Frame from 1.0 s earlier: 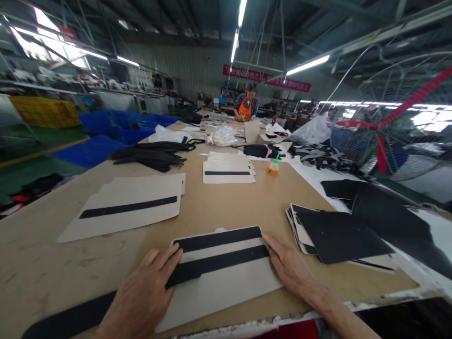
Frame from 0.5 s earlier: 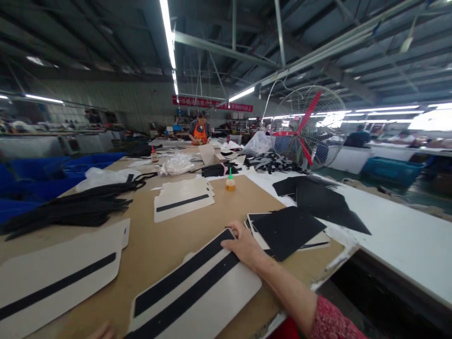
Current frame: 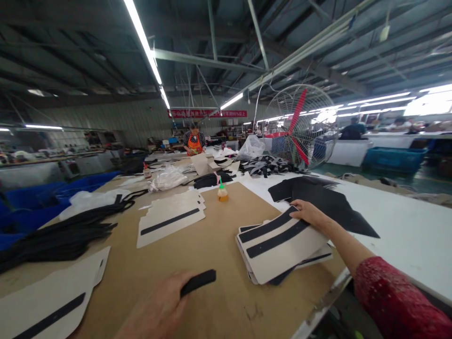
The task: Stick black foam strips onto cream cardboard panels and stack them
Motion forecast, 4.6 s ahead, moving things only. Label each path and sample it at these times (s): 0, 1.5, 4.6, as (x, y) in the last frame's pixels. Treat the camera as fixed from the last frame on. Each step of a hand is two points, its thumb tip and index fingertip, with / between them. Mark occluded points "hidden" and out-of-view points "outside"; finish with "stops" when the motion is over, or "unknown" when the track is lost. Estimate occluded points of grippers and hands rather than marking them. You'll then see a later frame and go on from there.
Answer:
bunch of black foam strips: (187, 286) (258, 215) outside
left hand: (182, 297)/(200, 279) (265, 218)/(262, 220) outside
right hand: (291, 214)/(289, 206) (303, 283)/(296, 280) outside

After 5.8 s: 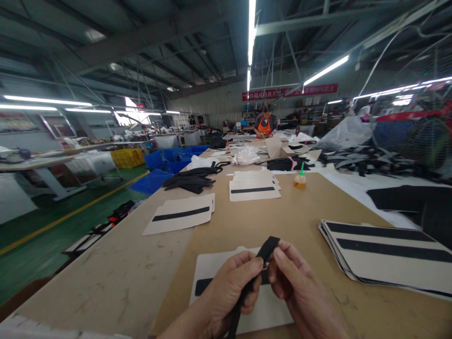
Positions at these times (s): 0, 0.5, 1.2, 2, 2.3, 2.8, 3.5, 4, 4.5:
bunch of black foam strips: (246, 287) (251, 291) (254, 291) (246, 289) (246, 288) (162, 325) (168, 324) stops
black foam strip: hidden hidden (264, 270) (262, 281) (259, 277) (360, 277) (240, 259) (239, 259) (243, 254)
left hand: (264, 258)/(259, 273) (266, 265)/(266, 276) (269, 266)/(269, 276) (255, 256)/(263, 272) (277, 283)/(270, 282) (177, 321)/(190, 311) (199, 299)/(213, 282) (199, 305)/(212, 285) (196, 307)/(212, 286)
right hand: (278, 250)/(269, 251) (278, 252)/(272, 254) (279, 254)/(272, 259) (285, 253)/(281, 272) (275, 261)/(270, 272) (323, 227)/(322, 232) (217, 259)/(216, 260) (217, 261)/(214, 263) (240, 256)/(233, 248)

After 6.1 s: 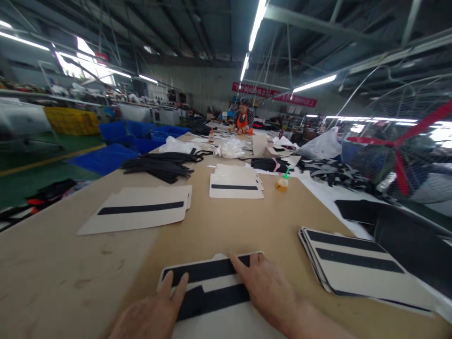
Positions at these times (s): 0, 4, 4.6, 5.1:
bunch of black foam strips: (173, 309) outside outside (198, 338)
left hand: (153, 316)/(184, 277) outside/(181, 314) (227, 280)/(239, 309) (244, 293)/(234, 286)
right hand: (256, 273)/(233, 254) (285, 308)/(275, 285) (250, 282)/(239, 270) (254, 287)/(238, 275)

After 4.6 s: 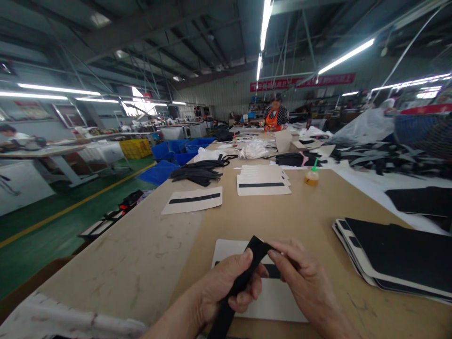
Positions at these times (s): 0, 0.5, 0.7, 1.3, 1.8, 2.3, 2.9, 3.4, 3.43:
bunch of black foam strips: (237, 287) (234, 286) (237, 286) (185, 285) (187, 286) (188, 287) (183, 286) stops
black foam strip: (244, 278) (251, 279) (265, 286) (265, 243) (247, 243) (246, 243) (253, 242) stops
left hand: (251, 249)/(265, 275) (266, 260)/(260, 259) (255, 289)/(254, 294) (218, 280)/(229, 265) (217, 284)/(226, 268) (220, 285)/(227, 257) (215, 285)/(225, 255) (211, 286)/(224, 256) (211, 286)/(224, 256)
right hand: (272, 254)/(263, 246) (273, 256)/(262, 250) (291, 243)/(281, 243) (252, 240)/(252, 243) (234, 246)/(233, 245) (235, 246)/(234, 246) (288, 246)/(284, 241) (297, 246)/(300, 247) (297, 246)/(300, 247)

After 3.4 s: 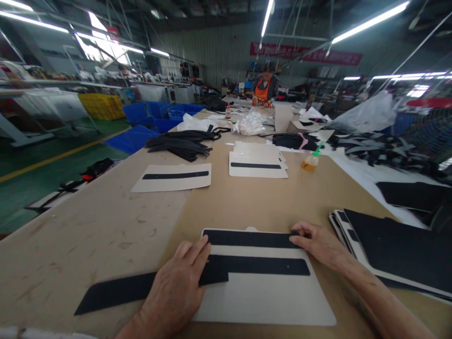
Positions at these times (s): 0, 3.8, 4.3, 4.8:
cream cardboard panel with black strips: (174, 176) (203, 217) (247, 270) (251, 280)
bunch of black foam strips: (154, 284) (142, 223) (148, 303) (172, 306)
black foam strip: (251, 239) (394, 229) stops
left hand: (192, 282)/(209, 246) (156, 218)/(163, 217) (150, 314)/(171, 286) (175, 311)/(192, 286)
right hand: (293, 238)/(294, 237) (245, 219)/(236, 224) (324, 306)/(312, 274) (298, 305)/(293, 270)

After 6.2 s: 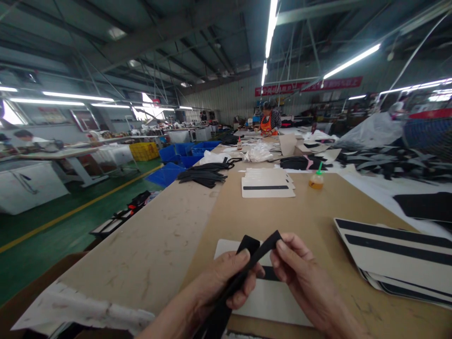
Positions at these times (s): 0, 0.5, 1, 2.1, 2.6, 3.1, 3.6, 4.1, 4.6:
bunch of black foam strips: (230, 282) (227, 265) (225, 260) (226, 236) (231, 267) (176, 291) (184, 281) (187, 284) (187, 283)
black foam strip: (240, 275) (240, 287) (233, 280) (238, 221) (256, 216) (416, 285) (266, 249) (257, 251) (257, 252)
left hand: (251, 253)/(262, 275) (256, 268)/(259, 260) (250, 256)/(251, 252) (214, 189)/(210, 193) (237, 224)/(227, 224) (183, 290)/(190, 281) (215, 278)/(228, 266) (215, 285)/(227, 266) (215, 284)/(227, 266)
right hand: (278, 243)/(274, 249) (289, 248)/(270, 251) (285, 247)/(274, 242) (267, 279)/(258, 275) (318, 224)/(307, 221) (373, 209)/(364, 213) (239, 243)/(239, 246) (228, 245)/(228, 247) (229, 246)/(229, 247)

